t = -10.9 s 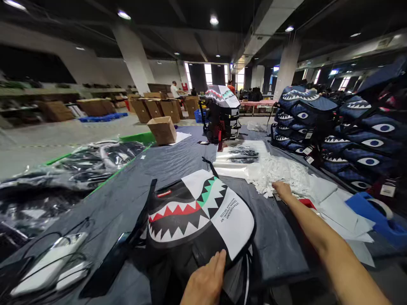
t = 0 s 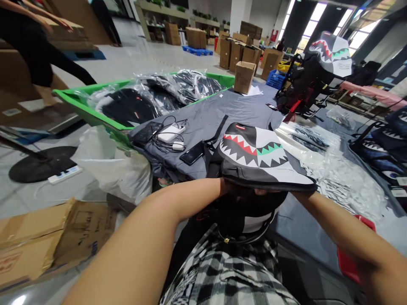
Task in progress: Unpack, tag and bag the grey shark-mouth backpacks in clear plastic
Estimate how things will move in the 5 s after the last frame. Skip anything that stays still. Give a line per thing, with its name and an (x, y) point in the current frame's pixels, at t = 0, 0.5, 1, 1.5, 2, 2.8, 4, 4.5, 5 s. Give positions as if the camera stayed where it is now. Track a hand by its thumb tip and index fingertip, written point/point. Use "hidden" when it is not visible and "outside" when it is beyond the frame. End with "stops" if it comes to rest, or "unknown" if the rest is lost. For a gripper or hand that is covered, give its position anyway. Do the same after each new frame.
grey and white shark-mouth backpack: hidden (257, 164) (257, 179) (256, 179) (258, 178) (255, 182) (254, 168) (259, 162) (254, 179)

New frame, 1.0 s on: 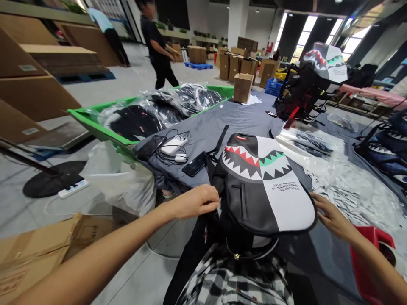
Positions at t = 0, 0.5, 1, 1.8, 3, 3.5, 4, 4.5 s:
grey and white shark-mouth backpack: (259, 188) (259, 187) (260, 187) (258, 191) (256, 176) (260, 170) (257, 187) (256, 182)
left hand: (222, 203)/(219, 207) (238, 192)/(237, 190) (235, 219)/(230, 220) (221, 185)/(222, 173) (272, 219)/(269, 228) (277, 222)/(272, 215) (253, 226)/(248, 226) (271, 248)/(271, 247)
right hand: (305, 201)/(301, 198) (254, 238)/(251, 232) (256, 233)/(252, 231) (231, 231)/(229, 235) (231, 163)/(233, 165) (283, 217)/(276, 208) (307, 197)/(303, 199) (289, 230)/(289, 223)

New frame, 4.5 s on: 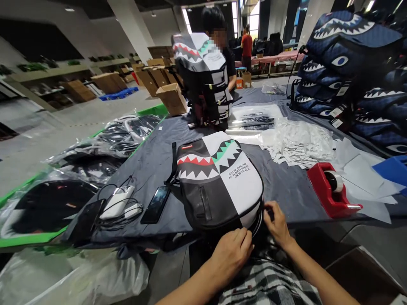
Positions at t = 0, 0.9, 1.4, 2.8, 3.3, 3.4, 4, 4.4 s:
grey and white shark-mouth backpack: (218, 185) (219, 172) (227, 177) (213, 178) stops
translucent white wrapping sheet: hidden hidden hidden hidden (366, 185) (367, 183) (292, 224) (252, 257)
left hand: (250, 238)/(251, 236) (264, 204)/(262, 212) (250, 233)/(250, 227) unknown
right hand: (264, 207)/(262, 201) (259, 216)/(257, 221) unknown

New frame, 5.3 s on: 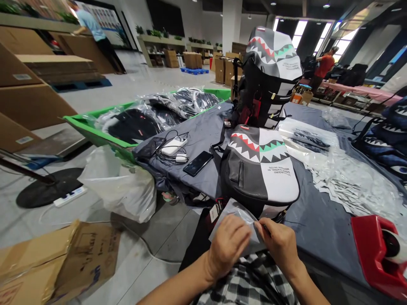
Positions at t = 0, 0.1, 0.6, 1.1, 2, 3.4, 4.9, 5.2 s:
grey and white shark-mouth backpack: (259, 171) (259, 171) (259, 171) (259, 171) (260, 176) (273, 173) (256, 172) (256, 172)
translucent white wrapping sheet: (240, 225) (237, 222) (268, 245) (273, 228) (263, 229) (282, 195) (259, 215) (259, 220)
left hand: (248, 228)/(250, 231) (259, 231)/(259, 232) (254, 227)/(254, 228) (250, 225)/(258, 223) (250, 225)/(250, 225) (254, 191)/(262, 199) (244, 226)/(242, 219) (245, 214)/(248, 211)
right hand: (259, 223)/(260, 227) (261, 224)/(259, 226) (284, 241)/(286, 246) (286, 211)/(289, 216) (283, 233)/(277, 232) (304, 199)/(303, 204) (279, 215)/(271, 216) (274, 225)/(275, 214)

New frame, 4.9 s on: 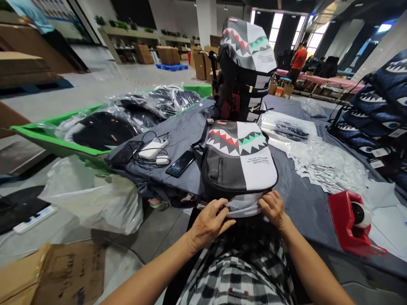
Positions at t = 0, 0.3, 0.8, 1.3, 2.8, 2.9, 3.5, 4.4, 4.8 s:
translucent white wrapping sheet: (244, 206) (244, 210) (247, 211) (249, 211) (245, 217) (245, 217) (250, 216) (260, 214) (246, 219)
left hand: (230, 219)/(227, 212) (229, 207)/(232, 204) (235, 212)/(234, 212) (239, 213)/(234, 214) (231, 223)/(226, 229) (229, 227)/(229, 230) (242, 221)/(245, 217) (255, 222)/(242, 229) (241, 222)/(236, 221)
right hand: (263, 203)/(255, 205) (258, 213)/(257, 203) (256, 202)/(259, 205) (263, 205)/(262, 207) (266, 205)/(264, 207) (268, 205)/(266, 208) (259, 216)/(257, 218) (265, 227)/(261, 225) (246, 219)/(244, 212)

